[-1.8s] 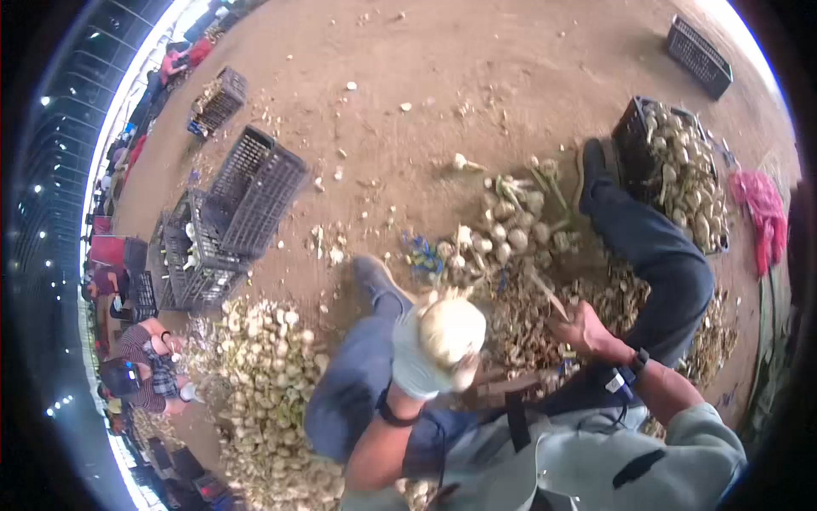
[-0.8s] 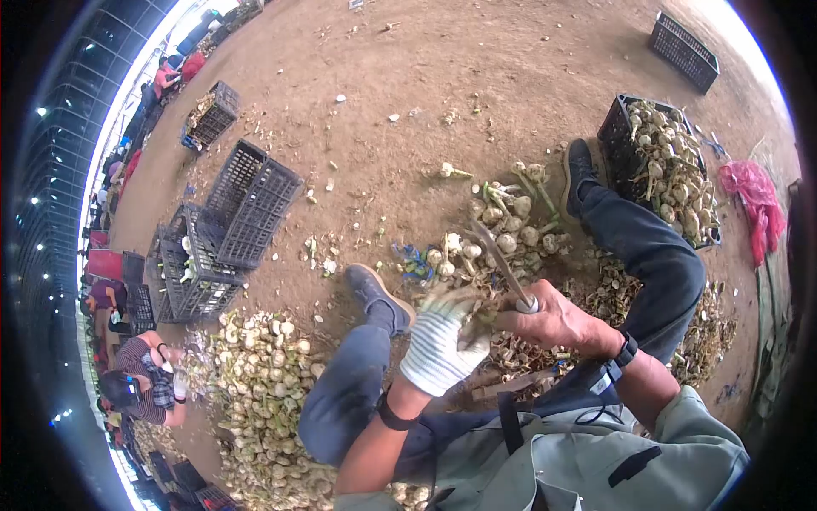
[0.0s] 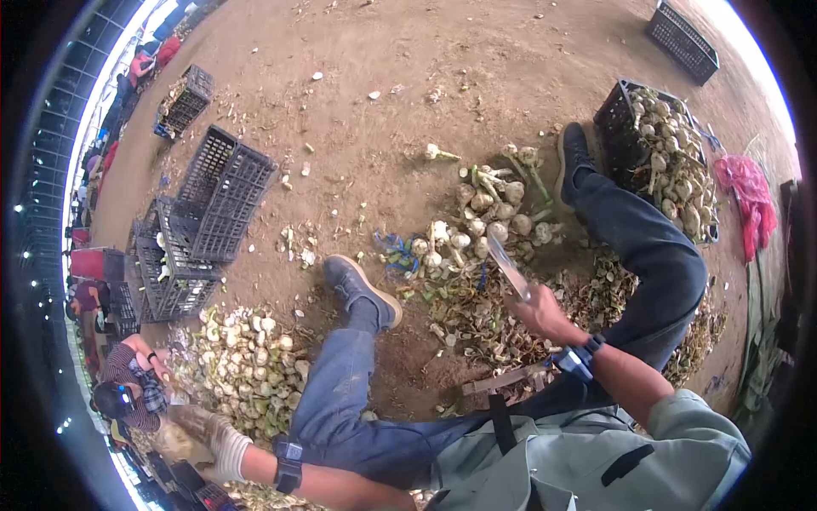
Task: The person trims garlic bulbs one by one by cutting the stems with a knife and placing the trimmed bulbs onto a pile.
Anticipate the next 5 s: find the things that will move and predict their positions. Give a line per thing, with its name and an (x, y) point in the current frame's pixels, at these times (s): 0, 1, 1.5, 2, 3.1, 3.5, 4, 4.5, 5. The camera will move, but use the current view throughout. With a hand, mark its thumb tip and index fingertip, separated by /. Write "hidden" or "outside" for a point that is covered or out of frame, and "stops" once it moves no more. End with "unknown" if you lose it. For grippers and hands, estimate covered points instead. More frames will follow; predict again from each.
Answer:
broad-bladed knife: (509, 268) (503, 312) (482, 351) (525, 301) (495, 282) (571, 227) (563, 260) (529, 289) (525, 345)
garlic bulb: (439, 234) (460, 289) (464, 312) (451, 351) (371, 333) (457, 323) (482, 328) (475, 320) (429, 308)
left hand: (175, 451)/(165, 421) (458, 299)/(468, 278) (487, 363)/(487, 331) (462, 355)/(471, 332) (319, 323)/(344, 300) (436, 315)/(452, 296) (507, 325)/(509, 302) (494, 319)/(479, 302) (452, 306)/(440, 297)
right hand: (509, 299)/(517, 306) (486, 345)/(485, 339) (515, 369)/(527, 351) (534, 330)/(540, 332) (475, 332)/(455, 336) (529, 282)/(527, 294) (538, 301)/(539, 303) (521, 343)/(536, 365) (531, 377)/(530, 370)

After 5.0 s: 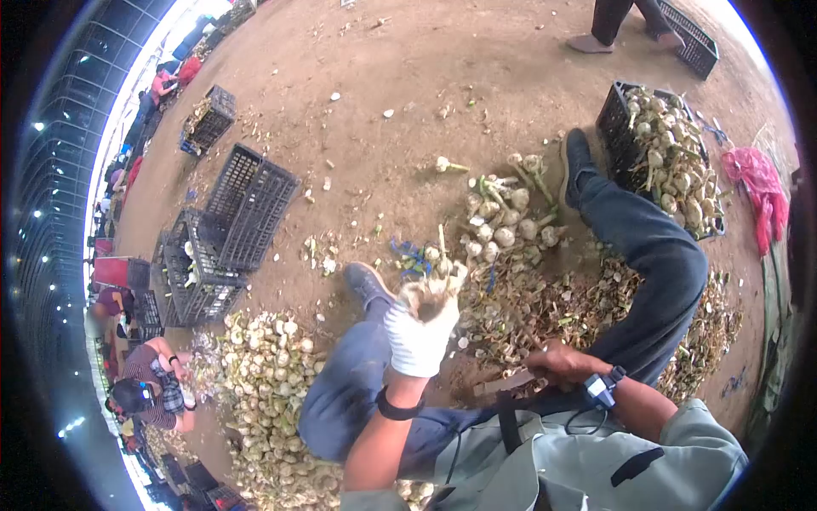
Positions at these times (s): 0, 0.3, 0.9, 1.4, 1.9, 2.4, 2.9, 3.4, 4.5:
broad-bladed knife: (526, 340) (500, 273) (421, 259) (459, 224) (480, 317) (494, 323) (504, 255) (522, 233) (404, 257)
garlic bulb: (444, 266) (444, 266) (439, 264) (431, 287) (456, 292) (450, 333) (438, 313) (452, 319) hidden
left hand: (446, 293)/(434, 285) (234, 350)/(230, 342) (290, 307)/(285, 290) (459, 301)/(438, 279) (482, 330)/(466, 295) (471, 350)/(467, 322) (419, 312)/(430, 303) (465, 312)/(454, 300) (219, 351)/(231, 314)
right hand: (532, 370)/(532, 365) (503, 304)/(514, 314) (446, 268)/(447, 261) (451, 265)/(442, 293) (509, 334)/(519, 321) (514, 341)/(523, 333) (472, 308)/(470, 312) (496, 282)/(500, 286) (434, 255)/(431, 248)

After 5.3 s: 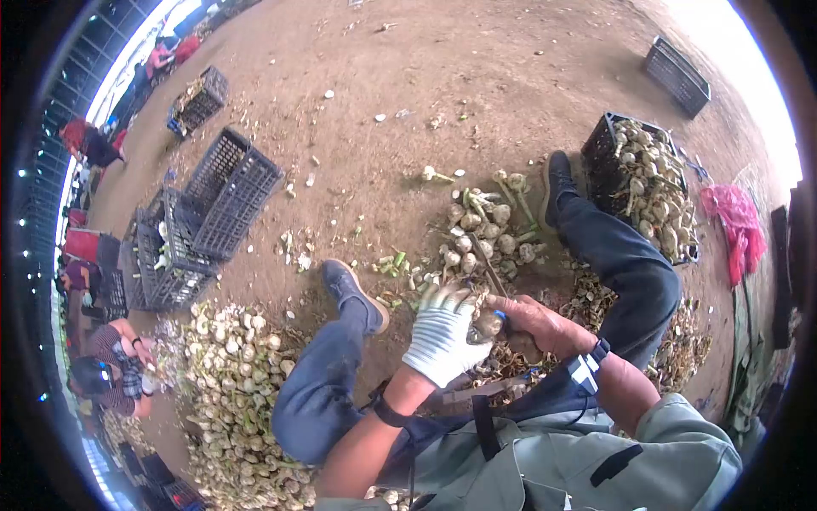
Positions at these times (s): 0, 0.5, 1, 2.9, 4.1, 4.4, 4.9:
broad-bladed knife: (492, 275) (518, 291) (464, 342) (491, 282) (470, 262) (468, 307) (449, 341)
garlic bulb: (485, 324) (457, 308) (457, 316) (276, 315) hidden hidden hidden
garlic bulb: hidden hidden hidden hidden (461, 312) (438, 308) (450, 313)
blue plastic string: (499, 317) (488, 297) stops
left hand: (486, 336)/(477, 294) (465, 315)/(471, 293) (468, 339)/(467, 320) (277, 322)/(279, 318) (473, 324)/(456, 295) (462, 325)/(454, 301) (463, 349)/(467, 320)
right hand: (505, 308)/(496, 323) (531, 320)/(540, 317) (487, 364)/(501, 357) (488, 314)/(496, 320) (474, 288)/(464, 321) (488, 336)/(498, 329) (475, 361)/(491, 348)

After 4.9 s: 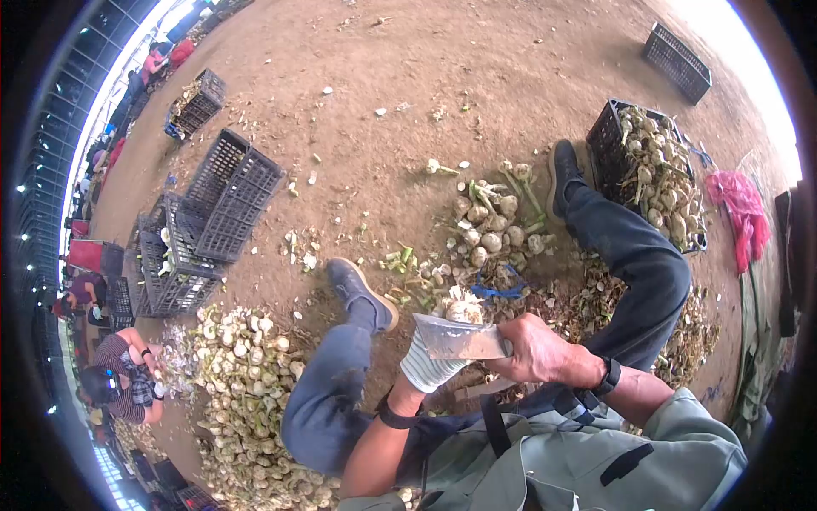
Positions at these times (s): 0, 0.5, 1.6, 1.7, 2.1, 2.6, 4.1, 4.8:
broad-bladed knife: (462, 340) (519, 296) (519, 254) (505, 252) (477, 268) (510, 321) (460, 252) (501, 265)
left hand: (477, 347)/(480, 318) (474, 332)/(474, 310) (443, 329)/(446, 311) (432, 310)/(442, 300) (480, 315)/(478, 305) (471, 320)/(464, 307) (327, 287)/(349, 275) (487, 320)/(472, 287)
right hand: (490, 360)/(506, 346) (521, 328)/(526, 336) (504, 302)/(504, 313) (498, 300)/(501, 306) (501, 311)/(498, 289) (498, 351)/(511, 359) (473, 271)/(487, 267) (494, 306)/(496, 322)

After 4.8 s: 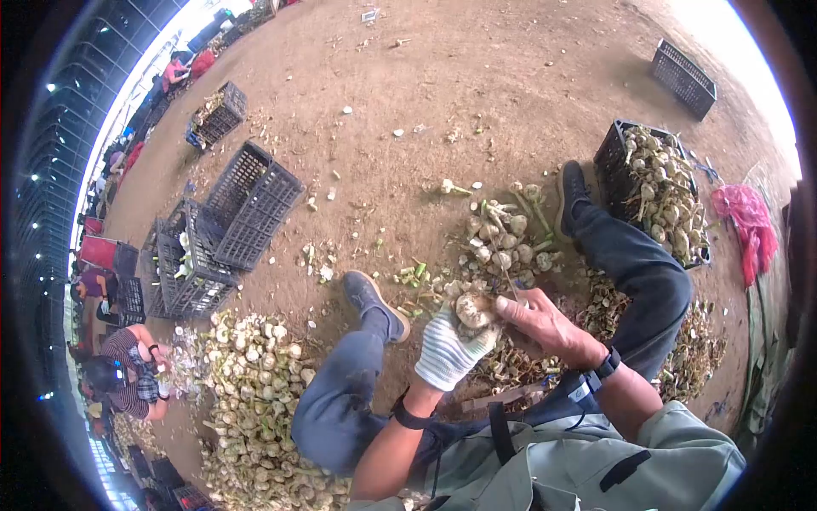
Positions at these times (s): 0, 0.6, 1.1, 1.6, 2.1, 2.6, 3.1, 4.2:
broad-bladed knife: (506, 272) (465, 358) (506, 329) (470, 374) (520, 298) (533, 278) (521, 341) (480, 241)
garlic bulb: (474, 310) (467, 324) (473, 332) (477, 332) (460, 314) (467, 345) (448, 323) hidden
left hand: (492, 323)/(479, 293) (481, 357)/(482, 331) (490, 351)/(480, 318) (481, 345)/(478, 324) (469, 330)/(468, 300) (469, 325)/(472, 310) (454, 326)/(447, 319) (455, 306)/(430, 274)
right hand: (499, 308)/(501, 325) (496, 369)/(514, 354) (523, 347)/(531, 349) (507, 377)/(522, 365) (509, 333)/(505, 332) (504, 310)/(514, 315) (510, 353)/(525, 364) (471, 270)/(471, 290)

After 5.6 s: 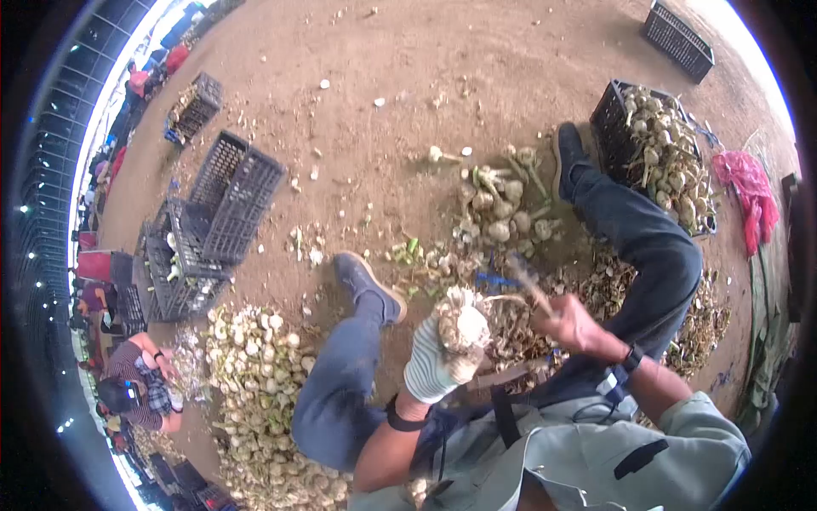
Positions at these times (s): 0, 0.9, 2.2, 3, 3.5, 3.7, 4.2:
broad-bladed knife: (532, 287) (529, 256) (491, 220) (506, 247) (475, 349) (475, 354) (504, 289)
garlic bulb: hidden hidden hidden (480, 307) (474, 316) (469, 317) (461, 312)
left hand: (479, 337)/(474, 305) (484, 331)/(479, 311) (194, 406)/(188, 372) (494, 322)/(477, 289) (481, 332)/(480, 308) (468, 319)/(474, 305) (474, 330)/(474, 301)
right hand: (538, 315)/(541, 327) (503, 304)/(507, 301) (506, 240)/(517, 241) (503, 302)/(493, 307) (505, 362)/(527, 345) (502, 360)/(520, 343) (498, 331)/(490, 320)

